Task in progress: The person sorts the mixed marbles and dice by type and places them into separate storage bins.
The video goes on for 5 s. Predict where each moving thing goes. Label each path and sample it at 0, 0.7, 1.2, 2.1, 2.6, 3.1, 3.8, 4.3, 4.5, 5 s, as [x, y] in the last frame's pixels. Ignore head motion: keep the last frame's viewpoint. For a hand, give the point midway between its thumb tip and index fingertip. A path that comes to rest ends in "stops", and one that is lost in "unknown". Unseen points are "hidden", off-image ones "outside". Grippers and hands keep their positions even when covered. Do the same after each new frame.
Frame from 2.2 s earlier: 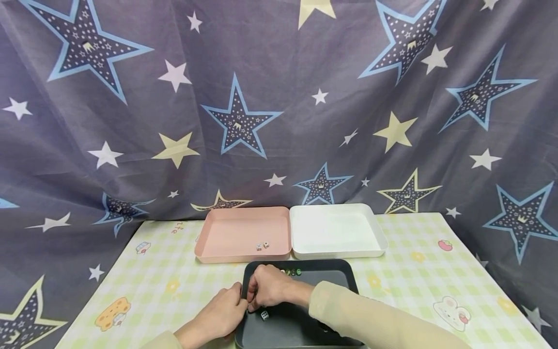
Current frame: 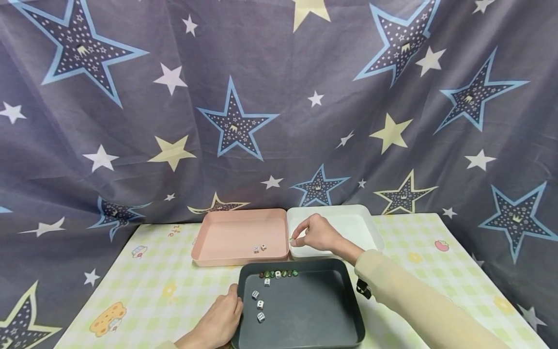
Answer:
green glass marble: [292, 241] [306, 235] [309, 236] [307, 238] [290, 226] stops
right hand: [286, 242] [302, 236] [304, 237] [302, 238] [300, 238] [297, 246] [293, 259] [290, 265] [290, 268] [287, 275]

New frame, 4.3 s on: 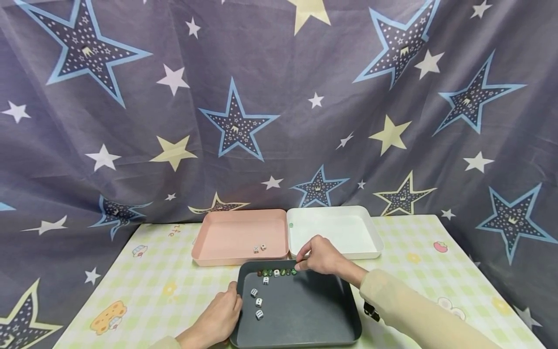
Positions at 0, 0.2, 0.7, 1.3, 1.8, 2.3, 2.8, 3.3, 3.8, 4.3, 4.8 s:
green glass marble: [294, 272] [294, 272] [294, 272] [295, 273] [294, 280] [293, 281] [294, 278] [293, 273] [294, 267] [300, 258] [308, 248]
right hand: [290, 265] [289, 268] [287, 274] [287, 275] [286, 280] [285, 282] [286, 278] [286, 273] [288, 267] [292, 257] [301, 247]

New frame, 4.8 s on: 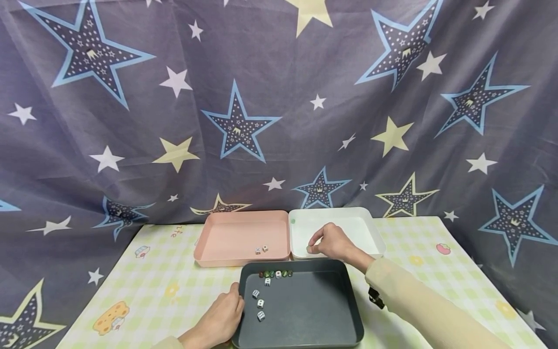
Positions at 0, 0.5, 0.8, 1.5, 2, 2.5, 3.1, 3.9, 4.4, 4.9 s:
right hand: [302, 248] [310, 245] [310, 243] [307, 239] [309, 238] [305, 242] [300, 248] [294, 257] [289, 264] [287, 270]

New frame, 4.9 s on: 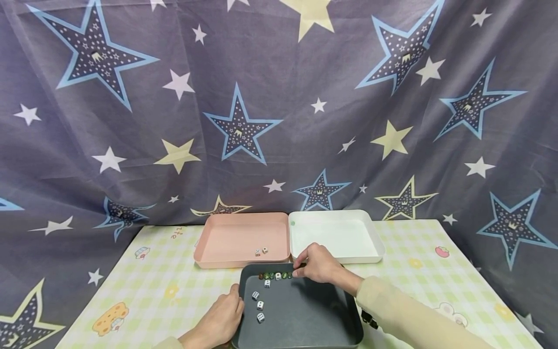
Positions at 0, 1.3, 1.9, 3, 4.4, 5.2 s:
dark green glass marble: [289, 275] [290, 276] [291, 279] [291, 282] [291, 273] [296, 261]
right hand: [287, 271] [282, 277] [284, 280] [284, 283] [284, 272] [289, 261]

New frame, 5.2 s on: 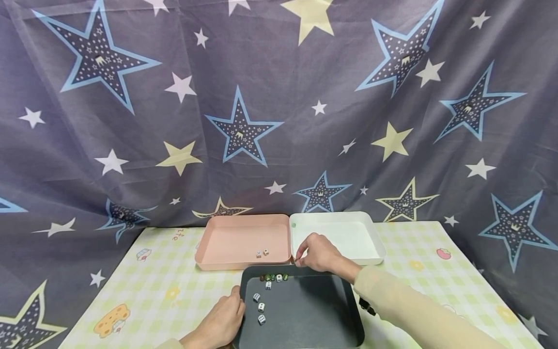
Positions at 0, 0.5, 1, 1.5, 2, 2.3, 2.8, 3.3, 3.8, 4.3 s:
dark green glass marble: [297, 263] [305, 254] [311, 250] stops
right hand: [290, 262] [298, 254] [304, 249] [308, 248] [308, 249] [306, 248] [309, 237] [308, 236] [305, 237] [302, 239]

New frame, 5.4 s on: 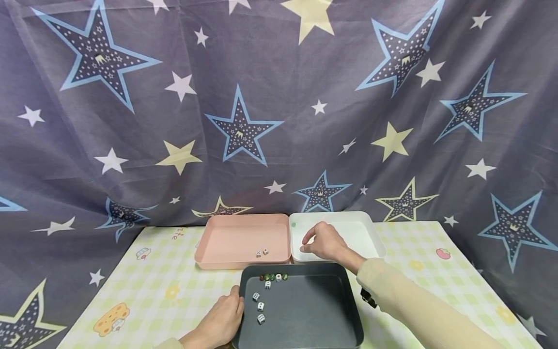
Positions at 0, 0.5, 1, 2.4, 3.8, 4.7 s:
right hand: [295, 246] [291, 253] [286, 262] [279, 276] [278, 283] [278, 286]

